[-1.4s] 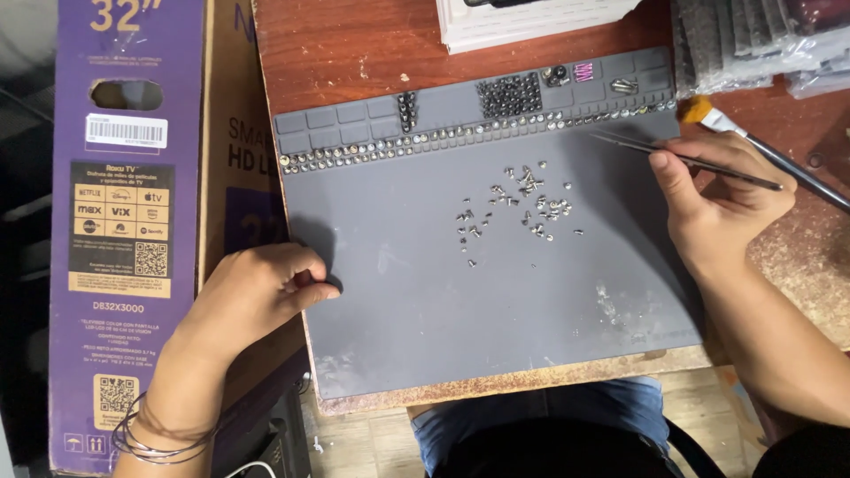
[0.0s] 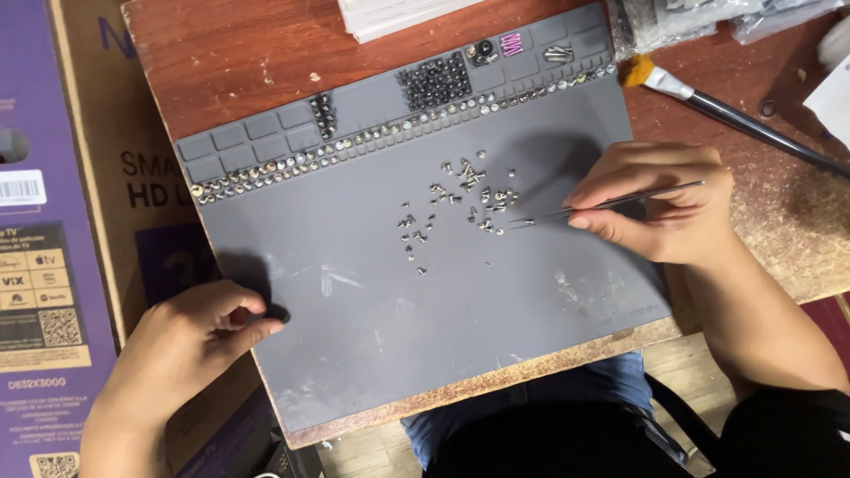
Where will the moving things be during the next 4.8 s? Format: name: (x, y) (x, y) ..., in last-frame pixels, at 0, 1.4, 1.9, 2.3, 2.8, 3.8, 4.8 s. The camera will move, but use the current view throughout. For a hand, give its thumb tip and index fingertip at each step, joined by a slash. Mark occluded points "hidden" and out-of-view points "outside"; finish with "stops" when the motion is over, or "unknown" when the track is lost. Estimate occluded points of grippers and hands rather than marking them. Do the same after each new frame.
metal tweezers: (608, 203) (615, 207) (615, 199) (606, 174) (615, 169) (578, 176) (580, 186)
right hand: (568, 224)/(576, 206) (567, 216)/(580, 208) (563, 209)/(573, 202) (561, 180)/(577, 172) (564, 172)/(581, 165) (541, 186)/(553, 173) (542, 194)/(551, 181)

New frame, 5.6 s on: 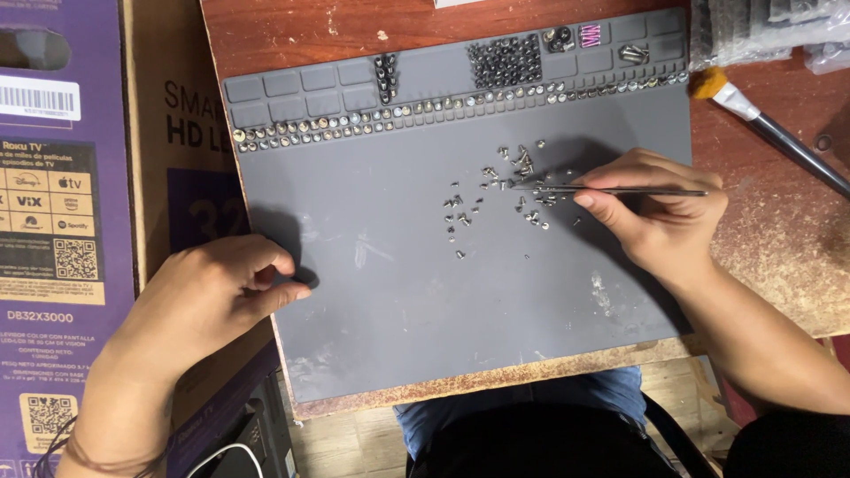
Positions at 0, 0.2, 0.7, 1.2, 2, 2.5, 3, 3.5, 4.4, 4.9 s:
metal tweezers: (611, 190) (610, 194) (610, 192) (618, 191) (637, 186) (653, 173) (621, 96) (669, 89) (657, 80) (648, 79)
small silver screw: hidden hidden hidden hidden hidden (548, 183) (515, 116) (554, 106) (565, 56) hidden
right hand: (577, 194)/(589, 182) (574, 198)/(587, 194) (578, 193)/(588, 189) (585, 191)/(595, 184) (594, 187)/(606, 183) (617, 173)/(628, 170) (611, 87)/(617, 95) (665, 80)/(667, 89) (624, 74)/(633, 72) (619, 74)/(629, 69)

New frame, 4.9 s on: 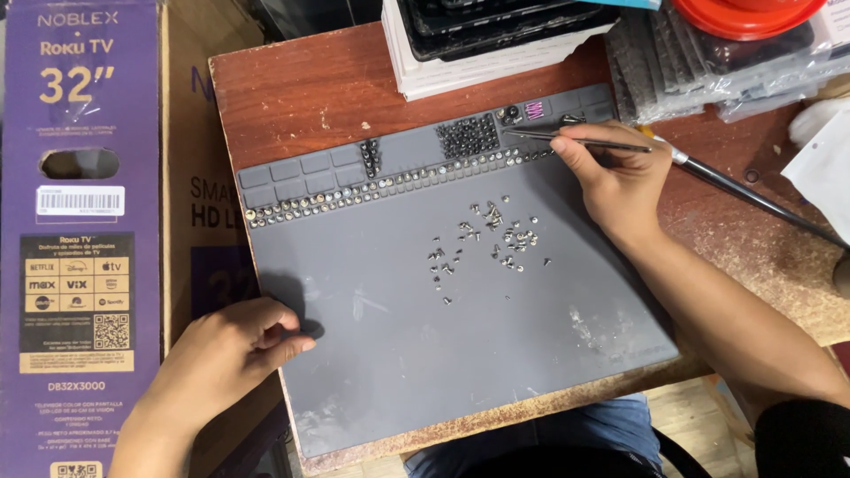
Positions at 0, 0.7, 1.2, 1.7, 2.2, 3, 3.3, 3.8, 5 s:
metal tweezers: (579, 141) (583, 212) (586, 204) (596, 202) (612, 191) (624, 149) (594, 136) (587, 138) (632, 236)
small silver screw: hidden hidden (503, 213) (515, 220) (531, 217) (533, 157) (510, 135) stops
right hand: (555, 139)/(563, 134) (552, 220)/(560, 215) (558, 209)/(567, 208) (568, 209)/(578, 207) (588, 203)/(595, 195) (598, 146)/(607, 150) (569, 132)/(578, 135) (563, 135)/(574, 134) (608, 253)/(611, 238)

